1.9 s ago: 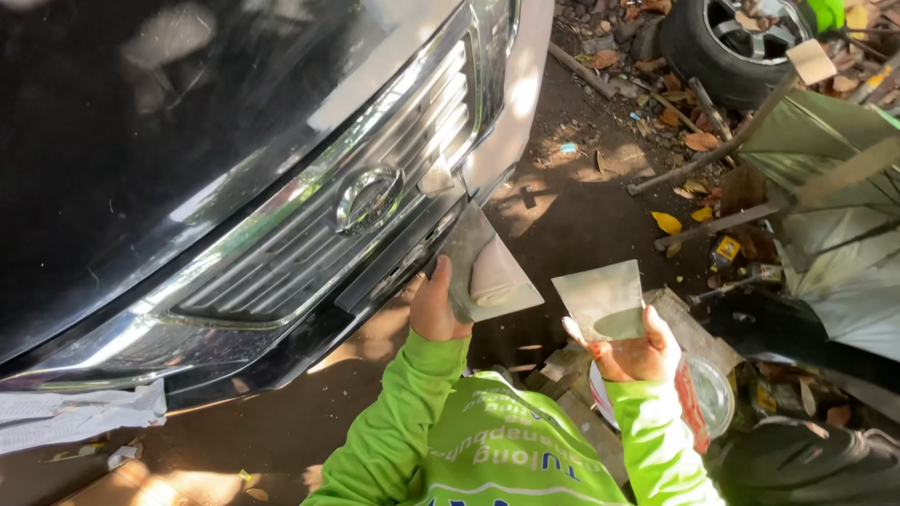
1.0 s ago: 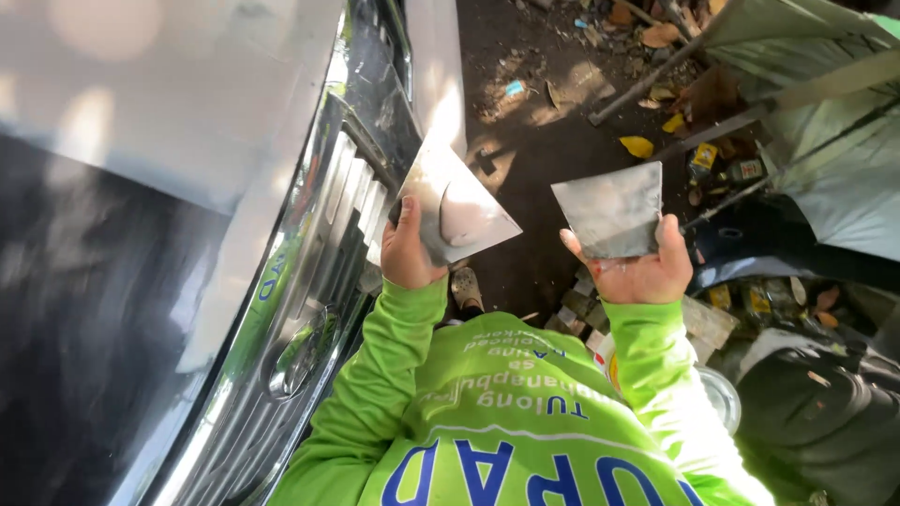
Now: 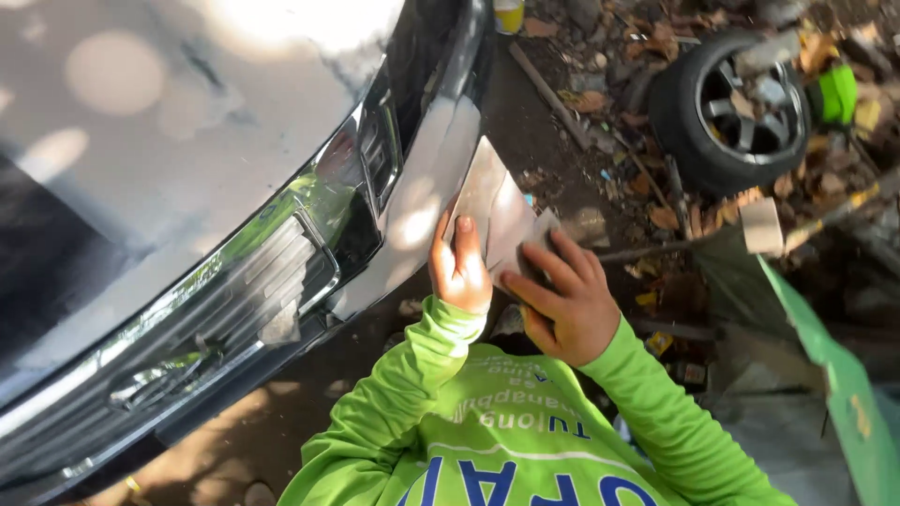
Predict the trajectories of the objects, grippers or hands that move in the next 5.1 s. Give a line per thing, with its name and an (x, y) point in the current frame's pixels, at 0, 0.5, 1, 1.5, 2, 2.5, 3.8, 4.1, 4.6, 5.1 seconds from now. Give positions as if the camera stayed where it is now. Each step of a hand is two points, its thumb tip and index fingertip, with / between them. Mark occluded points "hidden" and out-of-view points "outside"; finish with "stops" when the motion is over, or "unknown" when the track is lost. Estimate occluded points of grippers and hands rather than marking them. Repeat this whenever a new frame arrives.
large metal putty scraper with pink filler: (489, 208) (416, 222) (377, 241) (386, 235) (430, 181) (443, 145) (434, 81) (433, 140) (433, 143) (435, 112)
small metal putty spreader: (532, 249) (557, 191) outside outside outside outside (477, 11) outside outside outside
left hand: (468, 221)/(467, 197) (418, 239)/(400, 218) (325, 252)/(332, 220) (339, 267)/(352, 242) (386, 199)/(388, 178) (399, 156)/(403, 136) (384, 93)/(374, 74) (391, 156)/(390, 138) (388, 160)/(390, 143) (387, 126)/(395, 96)
right hand: (529, 308)/(506, 277) (591, 201)/(555, 171) outside outside outside outside (536, 22)/(488, 2) outside outside outside

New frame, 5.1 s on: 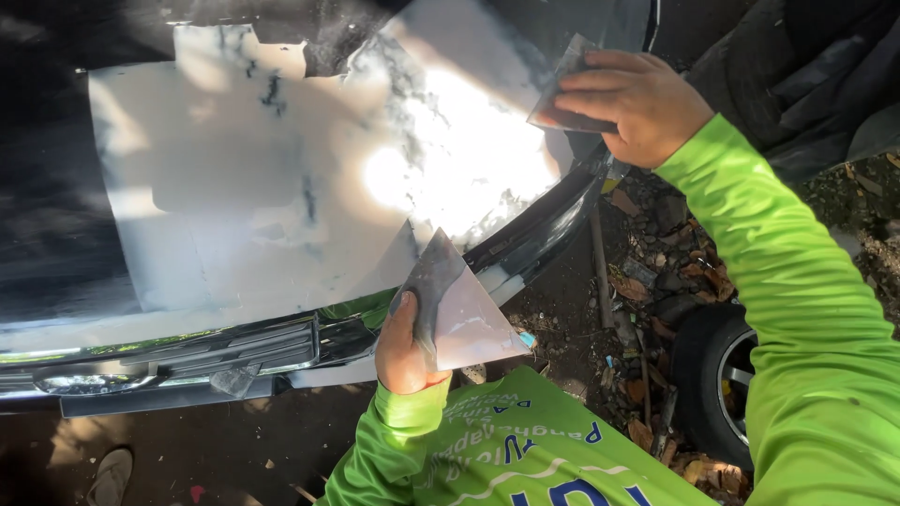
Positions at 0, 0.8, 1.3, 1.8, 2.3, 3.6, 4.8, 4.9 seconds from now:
large metal putty scraper with pink filler: (454, 309) (537, 270) (572, 289) (542, 267) (516, 281) (407, 284) (319, 282) (316, 282)
small metal putty spreader: (574, 91) (608, 273) (627, 257) (596, 307) (625, 289) (567, 188) (525, 214) (528, 218)
left hand: (405, 297)/(432, 269) (497, 251)/(507, 236) (552, 296)/(553, 264) (527, 282)/(527, 252) (475, 277)/(476, 256) (360, 287)/(368, 258) (260, 299)/(276, 263) (258, 301)/(278, 264)
right hand: (610, 127)/(562, 101) (655, 325)/(633, 264) (613, 310)/(611, 274) (595, 368)/(582, 350) (621, 336)/(616, 298) (553, 226)/(527, 206) (519, 256)/(493, 237) (527, 265)/(498, 243)

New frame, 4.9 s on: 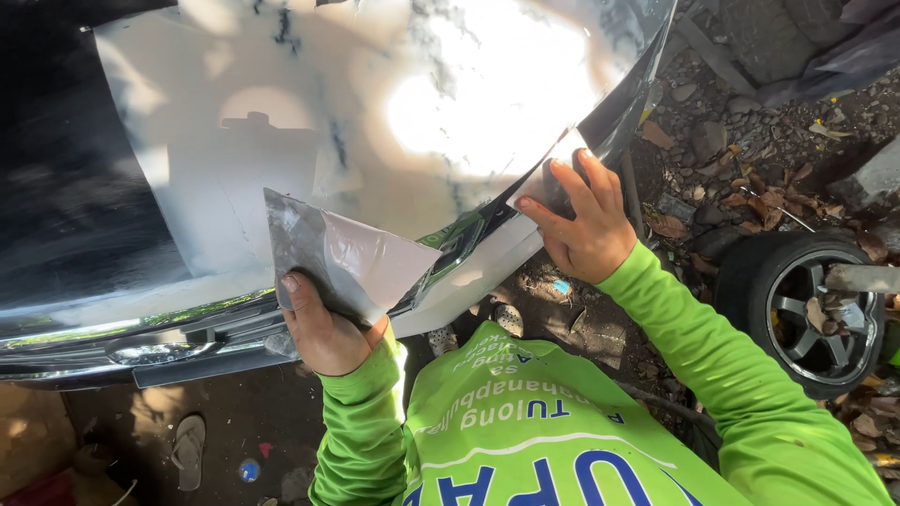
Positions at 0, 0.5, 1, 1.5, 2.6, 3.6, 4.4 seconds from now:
large metal putty scraper with pink filler: (342, 257) (347, 259) (361, 254) (487, 257) (437, 264) (442, 257) (460, 239)
small metal putty spreader: (551, 174) (532, 194) (517, 200) (554, 268) (608, 52) (626, 20) (627, 60)
left hand: (287, 280)/(302, 242) (290, 274)/(301, 242) (309, 263)/(320, 236) (448, 244)/(472, 216) (391, 265)/(398, 239) (397, 261)/(403, 236) (422, 240)/(431, 216)
right hand: (553, 224)/(521, 203) (531, 237)/(502, 217) (516, 243)/(488, 223) (570, 328)/(549, 288) (609, 112)/(586, 80) (626, 83)/(605, 51) (631, 116)/(603, 89)

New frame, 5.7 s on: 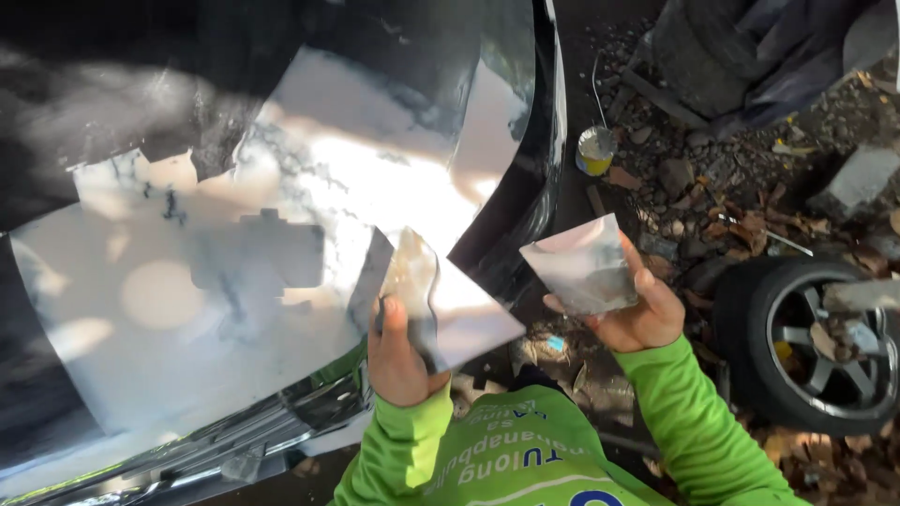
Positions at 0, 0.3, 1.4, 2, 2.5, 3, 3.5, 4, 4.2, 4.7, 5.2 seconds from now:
large metal putty scraper with pink filler: (440, 305) (461, 317) (530, 269) (528, 271) (521, 235) (505, 213) (418, 267) (402, 278) (376, 292) (342, 327) (340, 331)
small metal putty spreader: (582, 267) (556, 99) (549, 37) (511, 4) (568, 58) (558, 215) (506, 70) (535, 115) (548, 132) (481, 131) (526, 179)
left hand: (386, 301)/(404, 269) (412, 309)/(425, 278) (478, 274)/(485, 256) (478, 271)/(484, 253) (483, 237)/(481, 215) (489, 245)/(483, 225) (378, 294)/(367, 271) (354, 304)/(348, 281) (334, 318)/(332, 289) (295, 362)/(293, 333) (291, 363)/(289, 330)
right hand: (637, 270)/(592, 223) (587, 146)/(563, 105) (570, 87)/(542, 66) (537, 51)/(507, 36) (591, 113)/(558, 93) (582, 254)/(549, 240) (533, 125)/(497, 107) (551, 164)/(519, 143) (561, 178)/(530, 159) (502, 182)/(467, 164) (545, 222)/(508, 205)

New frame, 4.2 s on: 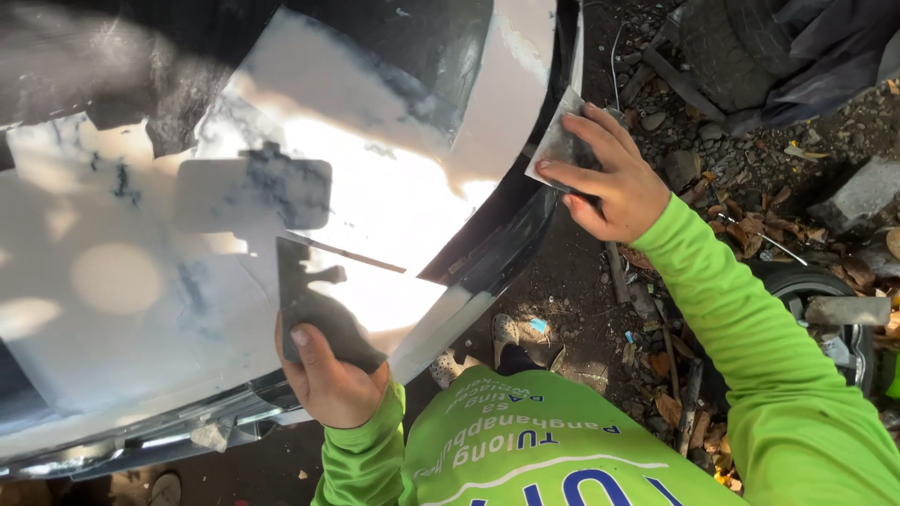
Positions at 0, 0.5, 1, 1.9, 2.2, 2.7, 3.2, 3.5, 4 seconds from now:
large metal putty scraper with pink filler: (349, 298) (309, 328) (305, 332) (318, 345) (391, 315) (306, 338) (282, 349) (283, 341) (274, 345)
small metal putty spreader: (565, 143) (491, 134) (533, 191) (507, 205) (483, 288) (487, 255) (495, 174) (513, 206) (463, 202)
left hand: (298, 324)/(302, 288) (252, 362)/(255, 327) (247, 363)/(251, 323) (265, 370)/(269, 331) (354, 331)/(358, 292) (269, 388)/(259, 339) (236, 386)/(235, 339) (233, 381)/(230, 340) (227, 387)/(223, 346)
right hand: (571, 195)/(541, 171) (506, 192)/(469, 169) (545, 239)/(508, 217) (514, 252)/(479, 228) (491, 344)/(461, 319) (502, 301)/(460, 287) (509, 224)/(463, 199) (526, 253)/(485, 231) (483, 253)/(436, 232)

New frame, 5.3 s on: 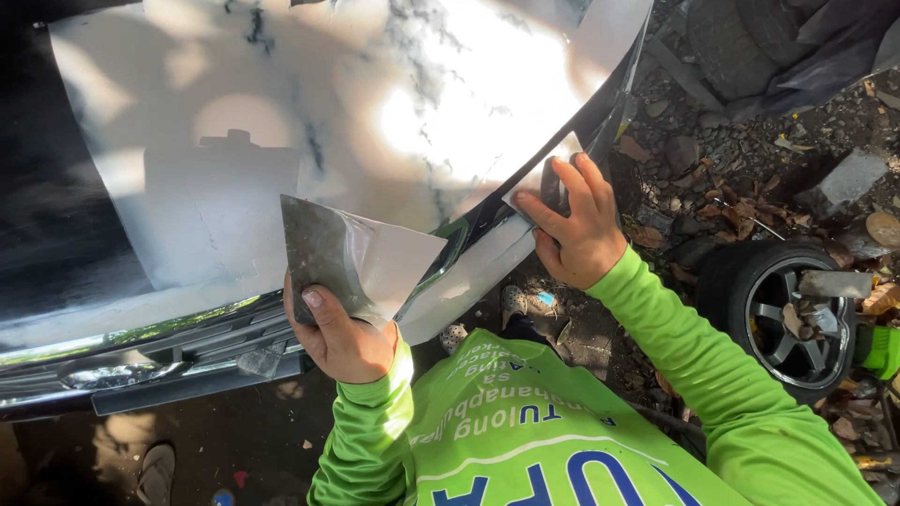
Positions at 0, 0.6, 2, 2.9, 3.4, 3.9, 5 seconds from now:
large metal putty scraper with pink filler: (354, 260) (340, 272) (410, 324) (488, 379) (456, 368) (386, 395) (375, 350)
small metal putty spreader: (546, 180) (515, 198) (472, 307) (506, 382) (475, 405) (467, 376) (471, 393)
left hand: (311, 293)/(300, 258) (295, 311)/(283, 276) (359, 325)/(369, 305) (491, 413)/(474, 379) (431, 372)/(431, 344) (349, 408)/(352, 370) (323, 359)/(335, 320)
right hand: (545, 233)/(516, 202) (521, 248)/(488, 217) (496, 355)/(469, 320) (529, 427)/(499, 412) (517, 445)/(492, 441) (475, 422)/(456, 383) (463, 443)/(459, 397)

